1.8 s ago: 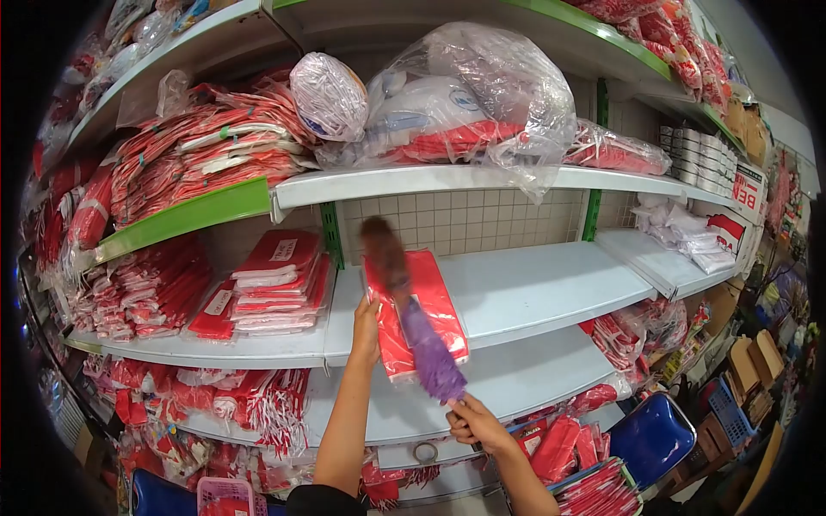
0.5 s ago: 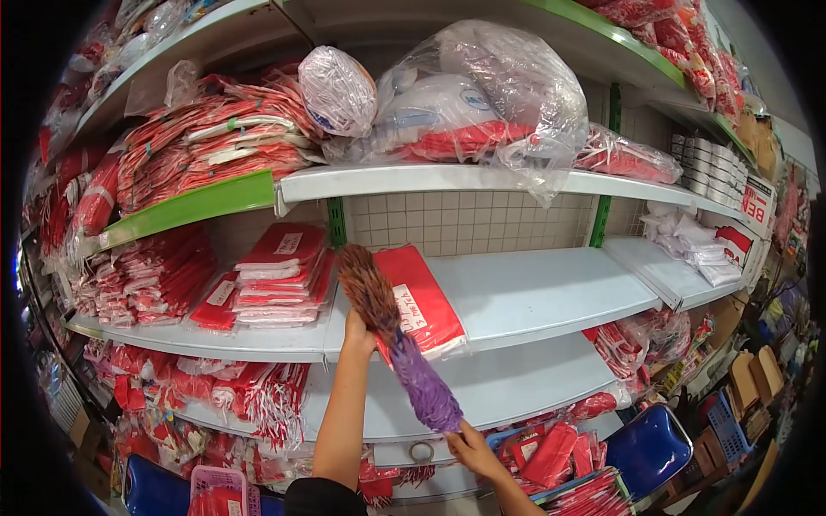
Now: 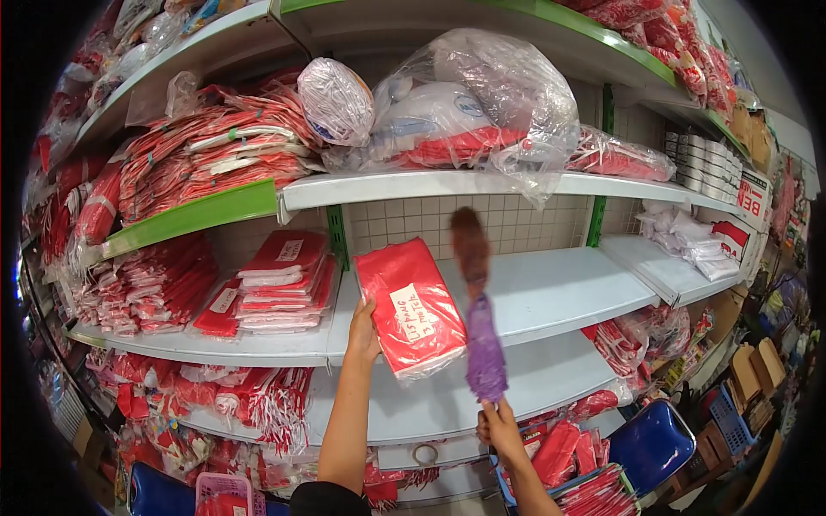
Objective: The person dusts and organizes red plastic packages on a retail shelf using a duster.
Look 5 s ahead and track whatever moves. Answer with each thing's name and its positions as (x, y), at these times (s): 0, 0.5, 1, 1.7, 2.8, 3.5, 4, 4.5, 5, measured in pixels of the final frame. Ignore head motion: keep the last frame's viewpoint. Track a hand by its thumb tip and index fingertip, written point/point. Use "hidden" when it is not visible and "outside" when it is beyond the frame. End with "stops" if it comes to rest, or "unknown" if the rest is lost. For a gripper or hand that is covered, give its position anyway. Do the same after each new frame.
purple and brown feather duster: (480, 316) (509, 256) (518, 294) (425, 353) (420, 341) (476, 295) stops
red plastic package with white label: (409, 310) (467, 347) (480, 360) (430, 310) (432, 322) (425, 322) (429, 320) (406, 307) (315, 269)
left hand: (372, 293)/(380, 286) (436, 317)/(446, 308) (500, 356)/(465, 322) (386, 292)/(405, 286) (380, 295)/(399, 287) (392, 293)/(409, 290) (396, 291)/(423, 290) (357, 265)/(386, 267) (266, 297)/(258, 270)
right hand: (481, 403)/(481, 400) (500, 387)/(500, 363) (492, 375)/(501, 345) (459, 441)/(459, 435) (465, 424)/(461, 420) (498, 352)/(501, 334) (443, 330)/(449, 304) (417, 289)/(397, 281) (328, 250)/(317, 247)

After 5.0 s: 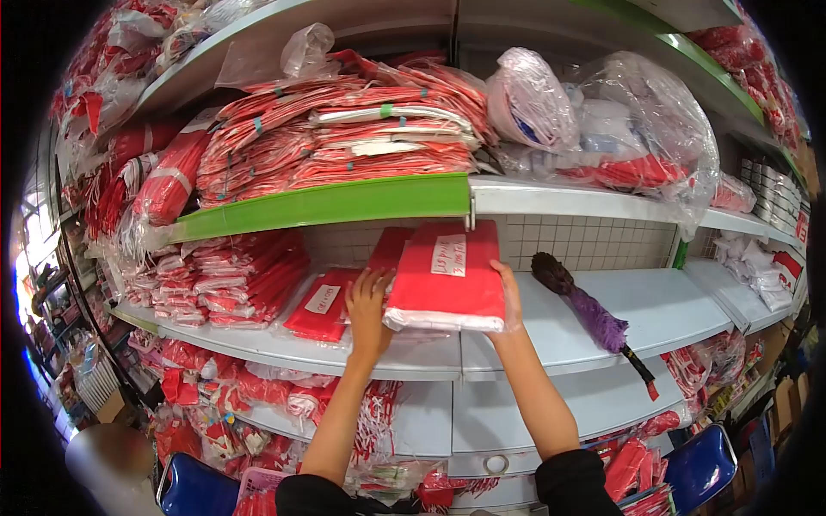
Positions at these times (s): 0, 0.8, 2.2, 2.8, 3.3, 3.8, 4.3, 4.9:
red plastic package with white label: (448, 275) (418, 257) (407, 252) stops
left hand: (395, 304)/(391, 273) (396, 302)/(380, 286) (373, 298)/(354, 277) (352, 392)/(331, 369) outside outside outside outside
right hand: (492, 260)/(475, 255) (424, 247)/(437, 238) (380, 280)/(384, 265) (411, 461)/(410, 455) outside outside/(375, 515) outside outside

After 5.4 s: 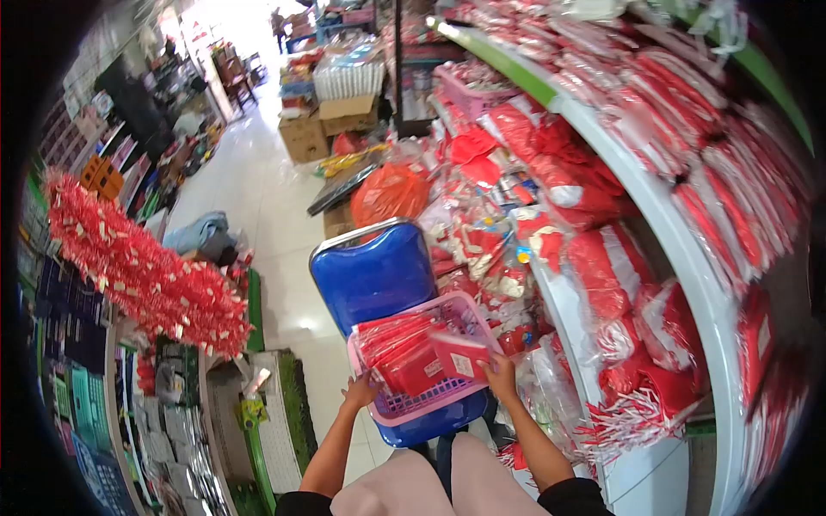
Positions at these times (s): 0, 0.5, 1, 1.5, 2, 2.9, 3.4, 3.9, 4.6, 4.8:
red plastic package with white label: (462, 357) (590, 395) outside outside hidden hidden hidden hidden hidden hidden
left hand: (383, 385)/(367, 366) (539, 374)/(556, 372) (689, 507)/(687, 510) unknown
right hand: (478, 361)/(484, 353) (633, 434)/(634, 420) unknown

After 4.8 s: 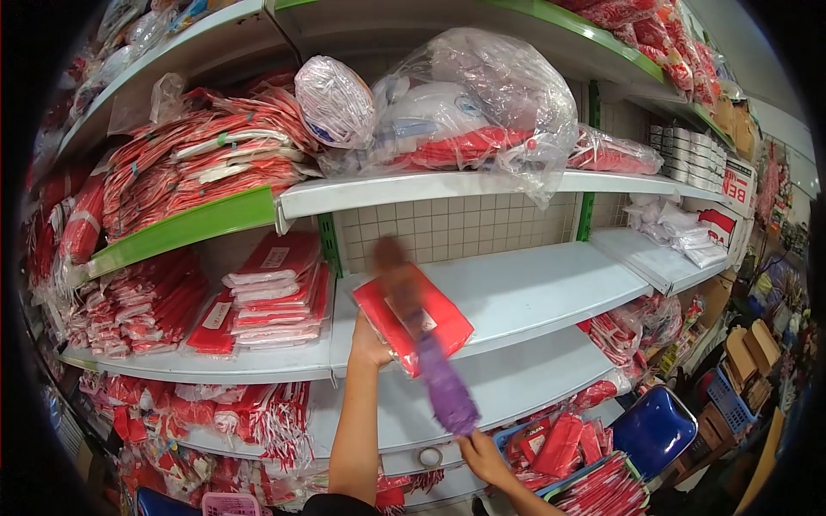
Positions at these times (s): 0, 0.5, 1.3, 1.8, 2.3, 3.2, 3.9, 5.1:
purple and brown feather duster: (430, 351) (395, 343) (432, 363) (524, 327) (521, 283) (439, 349) (382, 330) (390, 353)
red plastic package with white label: (413, 317) (417, 315) (417, 318) (418, 323) (480, 379) (396, 301) (410, 312) (407, 316)
left hand: (369, 302)/(389, 301) (372, 301)/(394, 304) (373, 298)/(392, 298) (382, 299)/(409, 301) (421, 337)/(439, 335) (359, 291)/(376, 277) (363, 305)/(375, 303) (359, 307)/(373, 303)
right hand: (460, 436)/(461, 440) (452, 414)/(451, 418) (474, 437)/(476, 443) (510, 407)/(507, 414) (499, 396)/(500, 380) (462, 441)/(464, 447) (437, 387)/(449, 399) (437, 429)/(442, 446)

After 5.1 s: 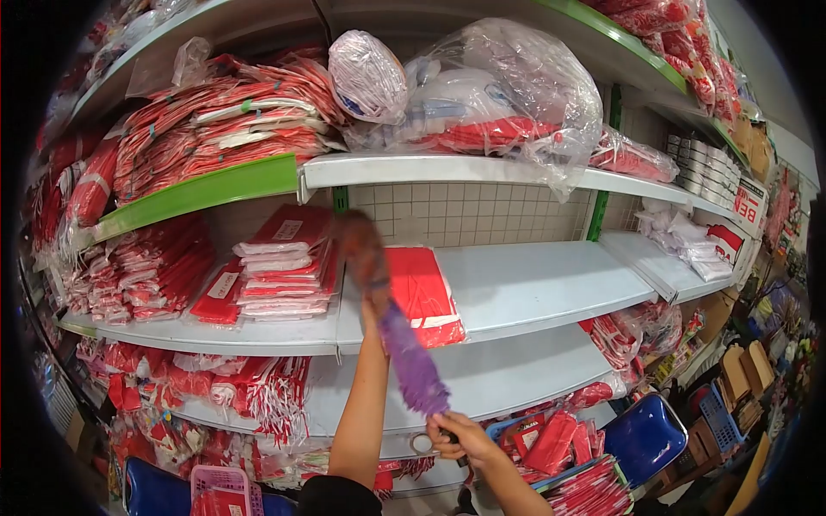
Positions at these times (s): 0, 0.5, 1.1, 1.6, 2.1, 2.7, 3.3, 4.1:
purple and brown feather duster: (398, 333) (477, 299) (463, 289) stops
red plastic package with white label: (416, 298) (411, 297) (406, 298) (388, 282) (392, 282) (300, 242) (292, 233) (289, 231)
left hand: (368, 286)/(383, 283) (370, 286)/(392, 282) (368, 286)/(387, 281) (372, 258)/(396, 261) (285, 256)/(278, 235) (291, 276)/(281, 270) (285, 281)/(272, 258) (268, 278)/(264, 271)
right hand: (441, 412)/(443, 431) (458, 379)/(465, 385) (482, 330)/(500, 300) (423, 329)/(427, 290) (404, 276)/(391, 272) (293, 259)/(312, 271) (270, 254)/(269, 241) (273, 260)/(271, 241)

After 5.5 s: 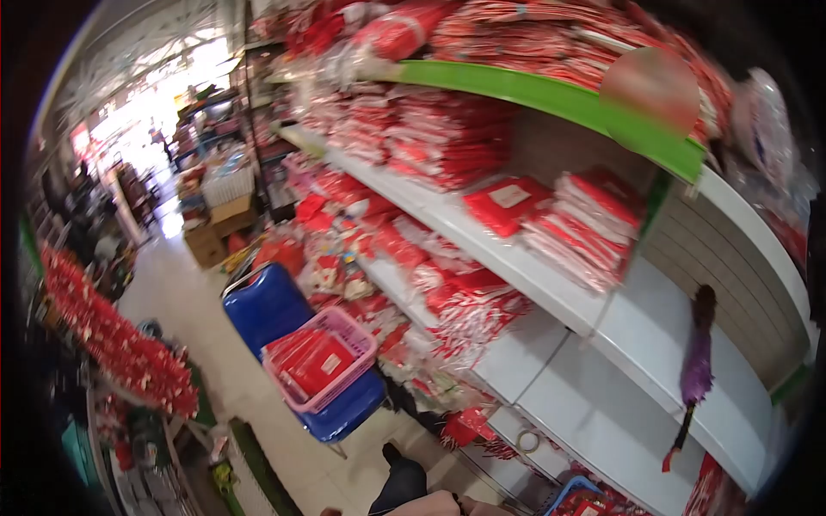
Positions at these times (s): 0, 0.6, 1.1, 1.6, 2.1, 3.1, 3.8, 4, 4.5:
purple and brown feather duster: (698, 365) (698, 365) (698, 365) (698, 365) (698, 365) (698, 365) (698, 365) (698, 365) (721, 389)
red plastic package with white label: (323, 364) (323, 364) (323, 364) (319, 362) (327, 368) (361, 274) (573, 378) (626, 382) (682, 362)
left hand: (338, 502)/(335, 502) (328, 445)/(326, 448) (315, 396)/(307, 394) (324, 398)/(310, 399) (327, 399)/(314, 403) (334, 261)/(344, 273) (575, 306)/(593, 342) (628, 297)/(651, 343) (683, 297)/(700, 332)
right hand: (461, 497)/(463, 496) (436, 453)/(441, 448) (352, 380)/(351, 379) (326, 357)/(312, 348) (328, 356)/(319, 352) (380, 276)/(385, 262) (608, 401)/(614, 386) (690, 414)/(703, 405) (681, 460)/(692, 456)

